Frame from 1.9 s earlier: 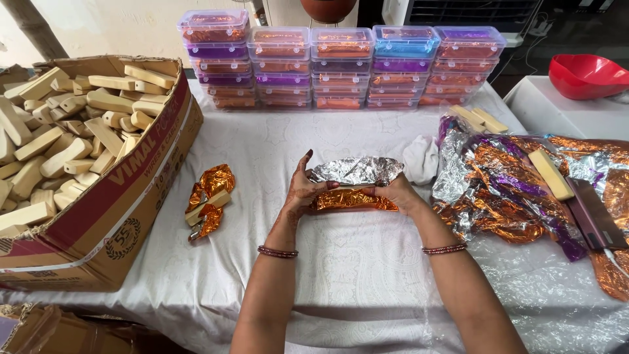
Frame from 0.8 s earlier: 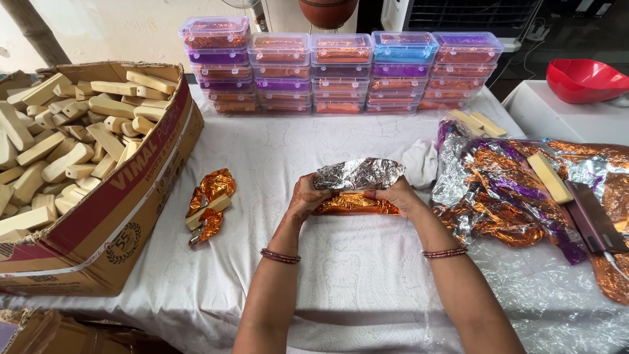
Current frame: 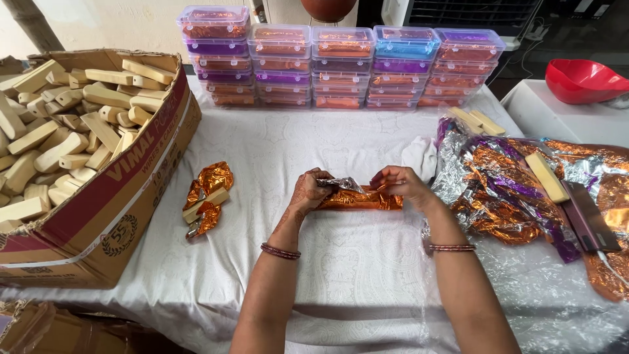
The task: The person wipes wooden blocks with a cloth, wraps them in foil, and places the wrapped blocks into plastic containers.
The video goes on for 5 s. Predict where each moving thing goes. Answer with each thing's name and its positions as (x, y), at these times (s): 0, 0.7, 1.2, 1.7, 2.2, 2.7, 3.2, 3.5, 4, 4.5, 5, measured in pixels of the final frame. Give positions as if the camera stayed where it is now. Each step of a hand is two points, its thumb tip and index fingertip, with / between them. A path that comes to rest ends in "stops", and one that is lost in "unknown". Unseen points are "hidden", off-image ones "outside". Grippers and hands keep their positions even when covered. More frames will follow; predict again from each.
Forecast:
left hand: (333, 191)/(332, 181) (336, 191)/(337, 184) (319, 190)/(324, 182) (351, 204)/(349, 177) (341, 191)/(343, 189) (342, 193)/(344, 189) (341, 190)/(343, 187) (341, 189)/(334, 184) (321, 180)/(310, 162) (313, 186)/(310, 174) (315, 183)/(315, 179)
right hand: (377, 190)/(374, 179) (363, 203)/(355, 184) (363, 198)/(355, 187) (364, 191)/(359, 193) (361, 186)/(366, 200) (390, 211)/(392, 196) (367, 186)/(357, 188) stops

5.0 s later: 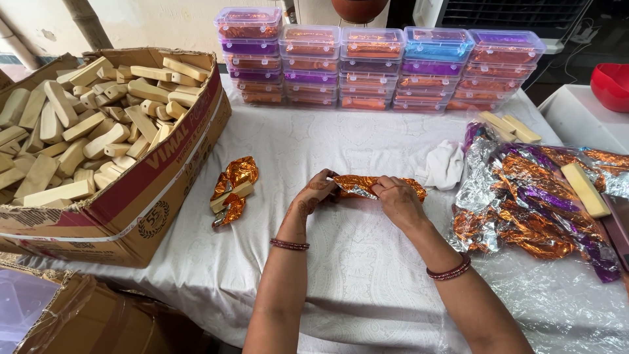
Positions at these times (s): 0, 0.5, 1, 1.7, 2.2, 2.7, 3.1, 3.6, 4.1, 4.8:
left hand: (336, 181)/(336, 178) (337, 185)/(340, 176) (324, 166)/(325, 161) (364, 190)/(369, 182) (365, 193)/(373, 184) (367, 194)/(374, 186) (366, 194)/(373, 185) (370, 195)/(375, 187) (366, 196)/(372, 188) (363, 192)/(369, 187)
right hand: (384, 189)/(376, 190) (383, 190)/(375, 191) (384, 189)/(376, 189) (391, 187)/(384, 187) (425, 187)/(416, 174) (419, 182)/(414, 180) (416, 194)/(416, 171) (439, 167)/(437, 160) (401, 197)/(392, 190) (396, 195)/(393, 194)

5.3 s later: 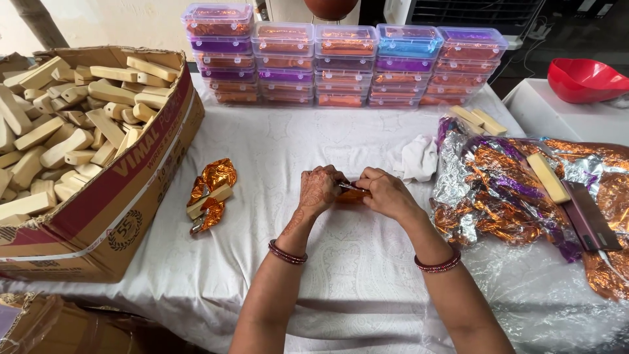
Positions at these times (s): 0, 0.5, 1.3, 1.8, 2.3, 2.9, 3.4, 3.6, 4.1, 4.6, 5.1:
orange foil-wrapped bundle of wooden blocks: (348, 193) (340, 188) (348, 186) (349, 184) (351, 190) (351, 188) (351, 186) (351, 187) (354, 187) (340, 189) (340, 182)
left hand: (339, 190)/(344, 184) (322, 180)/(325, 177) (340, 186)/(339, 180) (337, 183)/(341, 180) (339, 185)/(346, 177) (340, 179)/(346, 176) (342, 193)/(341, 179) (340, 191)/(340, 181) (343, 190)/(341, 182) (305, 167)/(295, 150) outside
right hand: (366, 201)/(357, 187) (366, 187)/(356, 184) (370, 183)/(359, 184) (370, 185)/(361, 171) (370, 189)/(366, 183) (365, 185)/(365, 183) (370, 195)/(363, 180) (366, 196)/(365, 179) (361, 194)/(354, 177) (358, 193)/(348, 180) (356, 185)/(353, 172)

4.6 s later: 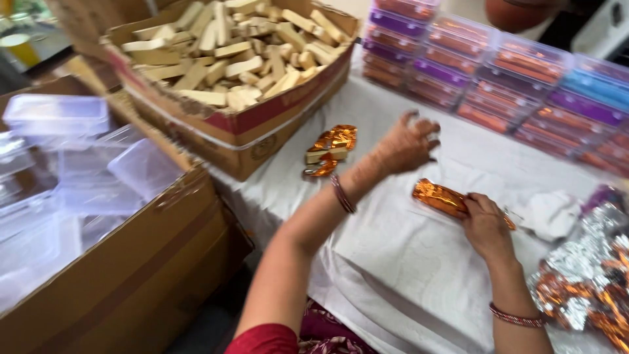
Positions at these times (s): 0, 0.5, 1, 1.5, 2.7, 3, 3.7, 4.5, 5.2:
orange foil-wrapped bundle of wooden blocks: (452, 203) (452, 196) (455, 199) (465, 199) (526, 192) (524, 194) (506, 183) (492, 180) (479, 189)
clear plastic container with hinged lid: (145, 168) (145, 168) (150, 159) (81, 21) (467, 161) (473, 159) (472, 169) (475, 196) (479, 189)
left hand: (437, 164)/(435, 144) (124, 65)/(119, 64) (147, 157)/(116, 142) (97, 42)/(72, 15) (442, 190)/(440, 155) (456, 190)/(438, 150) (454, 182)/(438, 152) (438, 213)/(449, 149) (434, 213)/(456, 155)
right hand: (470, 215)/(465, 198) (468, 208)/(471, 194) (471, 213)/(478, 200) (482, 217)/(485, 201) (522, 216)/(537, 211) (522, 216)/(536, 213) (513, 202)/(518, 196) (503, 202)/(515, 187) (494, 204)/(489, 190)

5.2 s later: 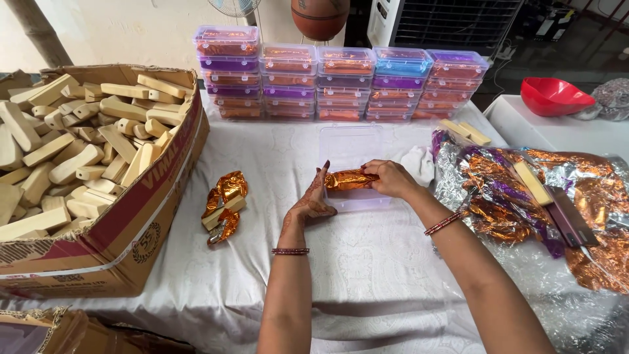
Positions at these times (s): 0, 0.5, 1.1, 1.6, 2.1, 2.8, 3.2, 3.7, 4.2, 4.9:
orange foil-wrapped bundle of wooden blocks: (358, 179) (351, 183) (351, 183) (347, 183) (348, 183) (347, 182) stops
left hand: (338, 217)/(326, 161) (339, 195)/(333, 169) (343, 191)/(342, 180) (341, 189)/(342, 180) (340, 188)/(340, 179) (336, 183)/(336, 172) (336, 192)/(335, 176) (334, 189)/(331, 176) (333, 182)/(330, 172) (331, 182)/(328, 174)
right hand: (374, 184)/(364, 175) (368, 184)/(357, 181) (364, 189)/(350, 179) (360, 188)/(350, 178) (363, 191)/(350, 174) (361, 194)/(357, 173) (363, 193)/(355, 175) (360, 193)/(356, 173) (361, 195)/(358, 173) (358, 180)/(360, 175)

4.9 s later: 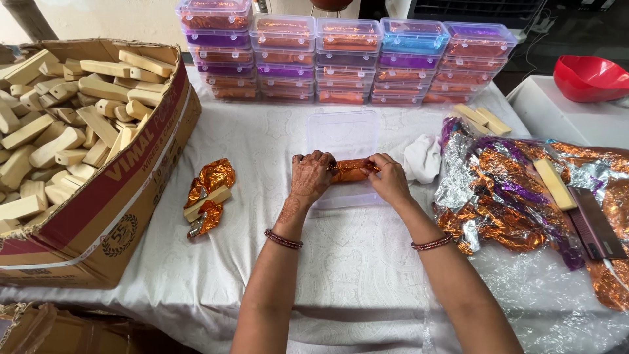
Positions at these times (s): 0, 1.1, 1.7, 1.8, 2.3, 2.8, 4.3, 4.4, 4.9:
left hand: (335, 172)/(332, 163) (331, 191)/(329, 165) (334, 189)/(332, 164) (334, 190)/(332, 164) (334, 184)/(327, 155) (326, 177)/(323, 161) (323, 171)/(321, 170) (319, 167)/(313, 152) (320, 177)/(306, 157)
right hand: (363, 171)/(366, 165) (366, 181)/(363, 159) (363, 184)/(365, 161) (364, 184)/(366, 158) (362, 182)/(364, 164) (360, 184)/(367, 157) (361, 184)/(370, 160) (363, 184)/(372, 161) (359, 179)/(368, 162)

